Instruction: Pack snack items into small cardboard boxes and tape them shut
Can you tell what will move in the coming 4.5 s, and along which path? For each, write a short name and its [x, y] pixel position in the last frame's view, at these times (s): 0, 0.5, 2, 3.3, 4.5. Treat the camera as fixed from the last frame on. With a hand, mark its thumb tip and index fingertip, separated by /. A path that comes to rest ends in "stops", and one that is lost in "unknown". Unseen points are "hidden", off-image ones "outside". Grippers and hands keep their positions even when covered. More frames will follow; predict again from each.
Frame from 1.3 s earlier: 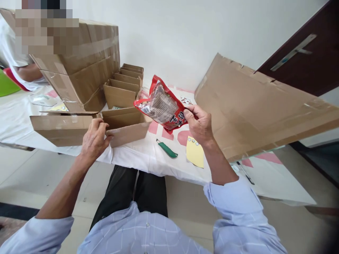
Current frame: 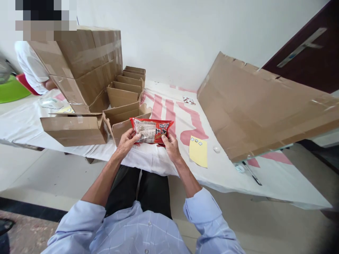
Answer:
red snack packet: [151, 131] [151, 136] [170, 86] [125, 121] [82, 117]
small open cardboard box: [125, 121] [125, 121] [125, 121] [125, 121] [139, 131]
left hand: [142, 134]/[141, 129] [144, 137]/[143, 134] [152, 89]/[151, 84] [117, 129]/[109, 120] [80, 124]/[65, 124]
right hand: [161, 134]/[160, 134] [159, 138]/[158, 138] [195, 88]/[182, 100] [148, 117]/[145, 112] [151, 133]/[152, 135]

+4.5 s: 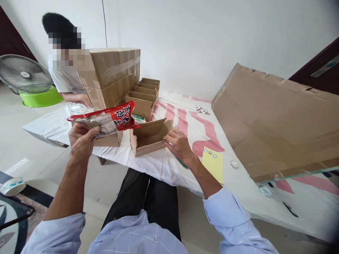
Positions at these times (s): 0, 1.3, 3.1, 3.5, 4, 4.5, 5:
red snack packet: [105, 121] [130, 159] [139, 146] [140, 142] [136, 139] [136, 133] [139, 128]
small open cardboard box: [151, 137] [147, 117] hidden [142, 121] [139, 119] [139, 116] [139, 112]
left hand: [103, 127]/[91, 126] [123, 161]/[117, 158] [133, 146]/[131, 141] [133, 139]/[127, 131] [141, 149]/[131, 136] [141, 144]/[134, 133] [142, 136]/[137, 126]
right hand: [163, 140]/[163, 142] [151, 123]/[150, 125] unknown

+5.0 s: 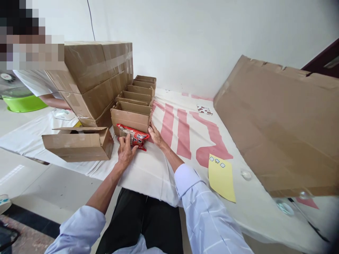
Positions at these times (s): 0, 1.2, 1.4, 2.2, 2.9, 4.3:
red snack packet: [132, 137] [134, 121] stops
small open cardboard box: [131, 118] [133, 107] stops
small cardboard box with flaps: [78, 144] [78, 144] [78, 144] [78, 144] [85, 141] [136, 161]
left hand: [136, 145]/[130, 134] [140, 130]/[133, 121] [136, 132]/[136, 120] [138, 139]/[142, 127] [57, 130]/[52, 127] [124, 162]/[126, 145]
right hand: [148, 126]/[146, 117] [186, 183]/[186, 174] [186, 178]/[186, 173] [187, 179]/[187, 175] [187, 176]/[189, 171] [149, 152]/[148, 155]

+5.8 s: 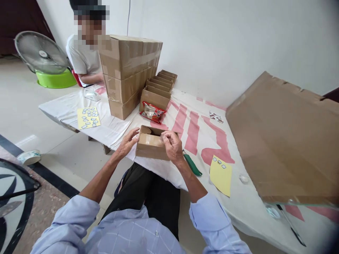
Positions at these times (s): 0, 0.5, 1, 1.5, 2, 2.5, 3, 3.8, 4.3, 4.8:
small cardboard box with flaps: [151, 143] [158, 145] [162, 144] stops
small blue-edged white sticker: hidden [140, 146] [142, 146] [140, 148] [131, 154] [129, 171] hidden hidden hidden hidden
left hand: [139, 137]/[141, 128] [149, 148]/[142, 135] [155, 155]/[143, 136] [141, 147]/[138, 139] [129, 153]/[131, 152] [130, 173]/[132, 171] [129, 173]/[132, 171] [132, 171]/[131, 175] [192, 177]/[190, 181] [219, 166]/[215, 169]
right hand: [163, 135]/[162, 138] [173, 137]/[171, 139] [180, 138]/[179, 140] [177, 137]/[175, 139] [186, 143]/[185, 145] [191, 153]/[191, 154] [192, 157]/[191, 159] [202, 168]/[199, 170] [232, 195]/[227, 195] [237, 194]/[231, 193]

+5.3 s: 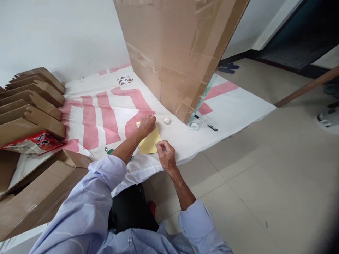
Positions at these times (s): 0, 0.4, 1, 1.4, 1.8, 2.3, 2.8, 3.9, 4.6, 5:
right hand: [157, 145]/[157, 147] [158, 146]/[157, 148] [159, 145]/[158, 148] [159, 145]/[159, 147] [157, 144]/[159, 145] [137, 142]/[141, 143] [113, 142]/[118, 142] [170, 118]/[169, 120] [164, 121]/[165, 120] [166, 121]/[166, 117]

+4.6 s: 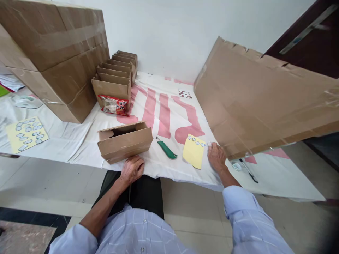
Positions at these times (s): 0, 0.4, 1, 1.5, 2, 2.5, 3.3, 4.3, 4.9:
small cardboard box with flaps: [125, 142] [125, 142] [125, 139] [126, 143] [129, 146] [127, 147] [136, 146] [135, 150] [141, 150]
yellow snack box: hidden hidden hidden [119, 151] [119, 151] [119, 151] [125, 149] [127, 151] [147, 128]
left hand: [142, 163]/[145, 165] [120, 164]/[125, 164] [105, 134]/[110, 133] [103, 131]/[115, 137] [115, 142]/[118, 132] [111, 145]/[110, 132] [119, 151]/[114, 135] [119, 152]/[114, 126] [126, 151]/[129, 144]
right hand: [210, 147]/[209, 146] [213, 148]/[212, 144] [180, 136]/[178, 132] [149, 149]/[148, 150] [154, 161]/[145, 161] [153, 168]/[142, 162] [141, 154]/[143, 148] [144, 150]/[137, 141] [172, 119]/[176, 114]

